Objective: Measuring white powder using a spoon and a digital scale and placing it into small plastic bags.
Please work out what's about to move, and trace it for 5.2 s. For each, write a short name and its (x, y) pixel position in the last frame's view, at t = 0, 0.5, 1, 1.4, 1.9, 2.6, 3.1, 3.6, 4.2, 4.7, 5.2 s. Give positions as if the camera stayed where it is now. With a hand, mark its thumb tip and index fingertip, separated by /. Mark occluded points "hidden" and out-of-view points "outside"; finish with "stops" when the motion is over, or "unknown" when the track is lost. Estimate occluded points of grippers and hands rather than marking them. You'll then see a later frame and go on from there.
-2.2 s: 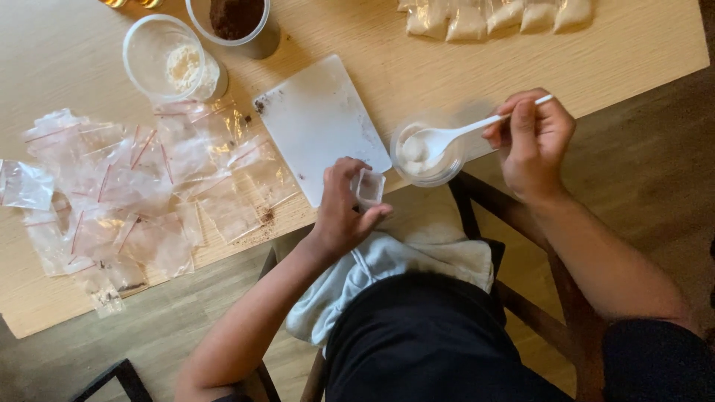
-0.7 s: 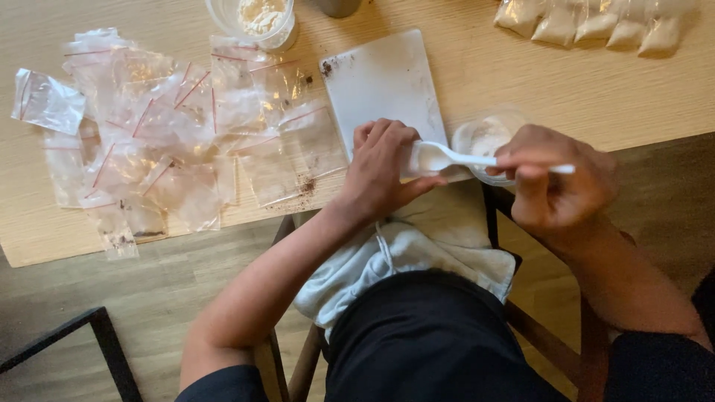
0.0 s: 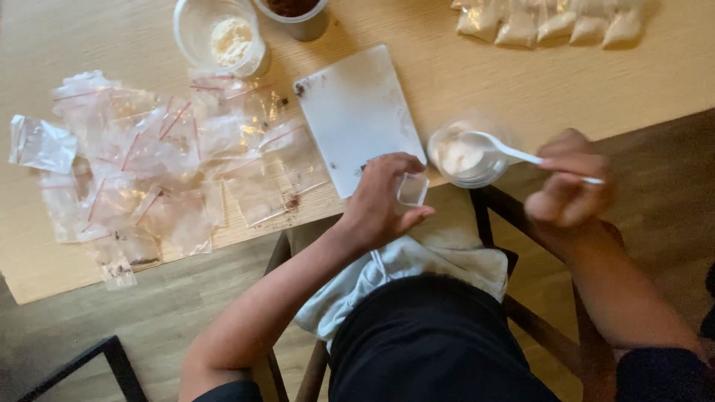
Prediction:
white plastic spoon: (514, 153) (488, 153) (500, 147) (511, 137) (527, 135) (492, 171) (466, 216) (539, 141) (516, 146) (509, 146) (501, 152)
small clear zip bag: (411, 191) (413, 197) (414, 192) (401, 182) (413, 186) (414, 188) (424, 200) (394, 172) (353, 199) (380, 170) (412, 196)
left hand: (436, 213)/(416, 170) (441, 218)/(417, 184) (440, 213)/(420, 171) (425, 204)/(398, 163) (435, 209)/(409, 171) (439, 213)/(415, 170) (443, 219)/(423, 180) (416, 183)/(406, 166) (333, 177)/(372, 188) (407, 194)/(392, 150) (442, 217)/(419, 176)
right hand: (574, 172)/(554, 164) (520, 163)/(499, 159) (558, 133)/(526, 142) (589, 114)/(555, 126) (612, 116)/(587, 126) (563, 158)/(537, 162) (498, 246)/(488, 231) (619, 148)/(589, 145) (571, 159)/(546, 150) (557, 161)/(537, 152) (547, 146)/(515, 148)

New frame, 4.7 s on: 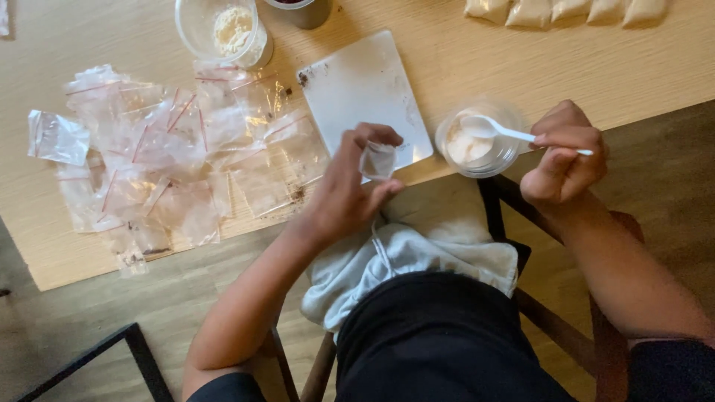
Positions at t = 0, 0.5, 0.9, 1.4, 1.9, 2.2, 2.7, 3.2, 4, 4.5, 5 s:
white plastic spoon: (514, 134) (505, 142) (516, 130) (535, 127) (501, 172) (479, 206) (567, 122) (534, 130) (498, 139) (505, 138) (530, 116)
small clear zip bag: (378, 161) (414, 188) (414, 186) (417, 190) (419, 194) (420, 194) (378, 170) (141, 223) (407, 190) (416, 196) (410, 189)
left hand: (405, 185)/(391, 140) (444, 209)/(421, 167) (444, 208)/(420, 168) (440, 214)/(417, 172) (440, 217)/(420, 171) (441, 217)/(422, 176) (405, 187)/(386, 154) (10, 245)/(154, 202) (432, 204)/(414, 170) (443, 213)/(426, 174) (435, 208)/(415, 175)
right hand: (564, 149)/(544, 140) (553, 134)/(521, 137) (580, 111)/(544, 121) (616, 101)/(594, 114) (577, 161)/(549, 162) (517, 231)/(507, 223) (660, 128)/(626, 123) (610, 139)/(579, 133) (540, 158)/(512, 144) (559, 129)/(525, 135) (611, 89)/(583, 101)

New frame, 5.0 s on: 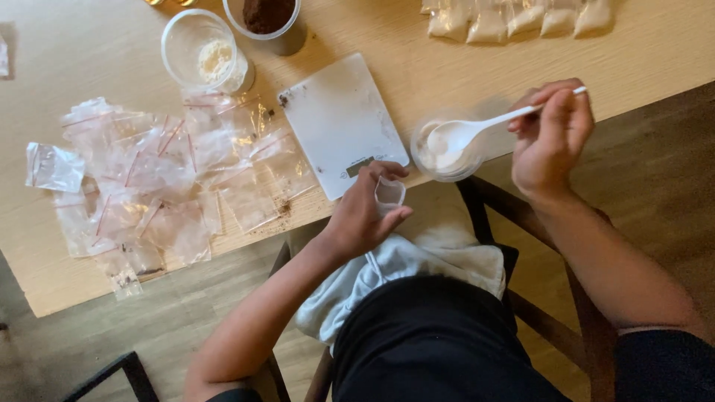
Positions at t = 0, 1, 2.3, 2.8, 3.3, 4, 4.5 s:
white plastic spoon: (494, 121) (444, 223) (487, 131) (475, 118) stops
small clear zip bag: (389, 194) (402, 205) outside (364, 199) (424, 208) (414, 317) (416, 328)
left hand: (412, 211)/(393, 181) (424, 222)/(408, 185) outside (334, 363)/(363, 242) (417, 221)/(410, 190) (397, 351)/(395, 326) (396, 372)/(403, 338)
right hand: (560, 91)/(539, 104) (495, 250)/(480, 239) (572, 96)/(555, 87) (411, 198)/(425, 177) (432, 193)/(439, 190) (432, 290)/(441, 282) (449, 302)/(460, 296)

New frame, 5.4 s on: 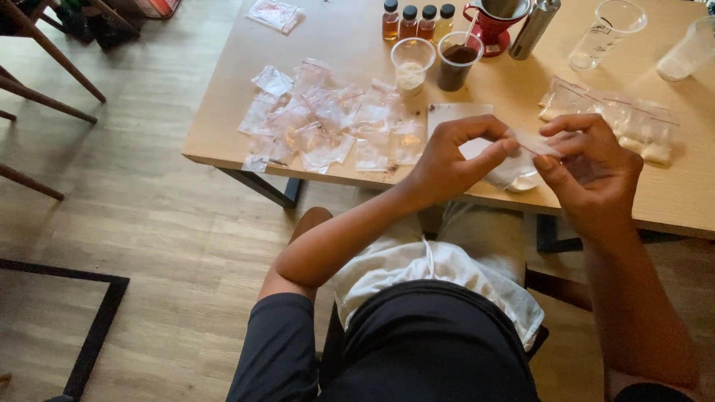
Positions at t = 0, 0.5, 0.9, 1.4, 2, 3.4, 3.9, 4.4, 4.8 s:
small clear zip bag: (525, 151) (518, 151) (490, 157) (473, 151) (471, 153) (552, 116) stops
left hand: (514, 142)/(512, 150) (518, 148)/(514, 151) (502, 144)/(499, 140) (499, 132)/(501, 144) (504, 145)/(499, 154) (347, 37)/(349, 47) unknown
right hand: (538, 156)/(548, 154) (528, 156)/(538, 152) (524, 151)/(535, 150) (523, 148)/(530, 150) (515, 152)/(520, 156) (611, 86)/(612, 83) unknown

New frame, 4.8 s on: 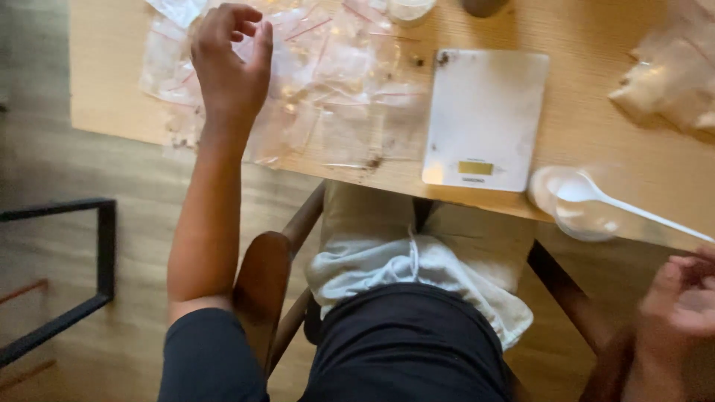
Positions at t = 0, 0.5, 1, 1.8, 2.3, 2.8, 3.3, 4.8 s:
small clear zip bag: hidden hidden hidden hidden hidden hidden (280, 32) (524, 159)
left hand: (270, 23)/(264, 25) (288, 22)/(286, 11) (316, 14)/(309, 17) outside outside (287, 47)/(285, 30) (282, 33)/(276, 34) (526, 124)/(516, 129)
right hand: (683, 266)/(692, 257) (688, 253)/(662, 255) (694, 250)/(667, 254) (693, 244)/(672, 249) (689, 245)/(679, 238) (688, 244)/(680, 241) (690, 236)/(686, 235) (596, 205)/(650, 181)

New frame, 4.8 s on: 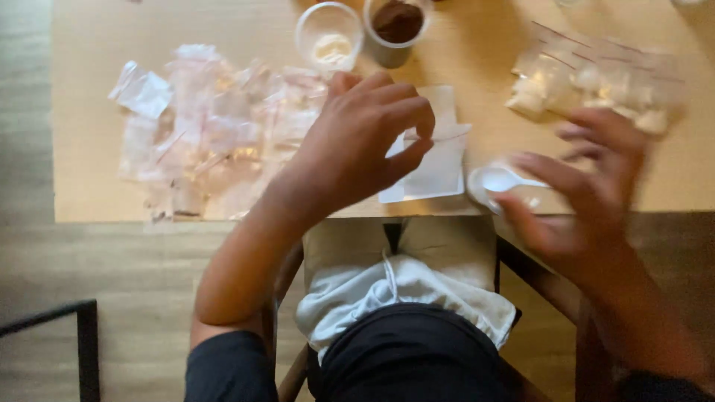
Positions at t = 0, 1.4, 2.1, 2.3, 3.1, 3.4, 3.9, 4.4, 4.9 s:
white plastic spoon: (523, 181) (523, 181) (523, 181) (523, 181) (523, 181) (523, 181) (523, 181) (517, 192) (500, 197)
small clear zip bag: (430, 164) (464, 201) (460, 187) (456, 185) (465, 182) (454, 178) (455, 181) (453, 217) (459, 233)
left hand: (424, 140)/(417, 145) (480, 225)/(513, 202) (480, 223)/(493, 189) (477, 222)/(474, 193) (479, 209)/(462, 168) (469, 195)/(460, 162) (477, 201)/(460, 174) (476, 236)/(465, 188) (479, 253)/(467, 208)
right hand: (506, 192)/(532, 164) (478, 199)/(478, 198) (472, 198)/(475, 205) (471, 196)/(474, 200) (484, 204)/(489, 185) (468, 183)/(478, 189) (685, 138)/(689, 99) (547, 184)/(550, 182) (530, 211)/(517, 210)

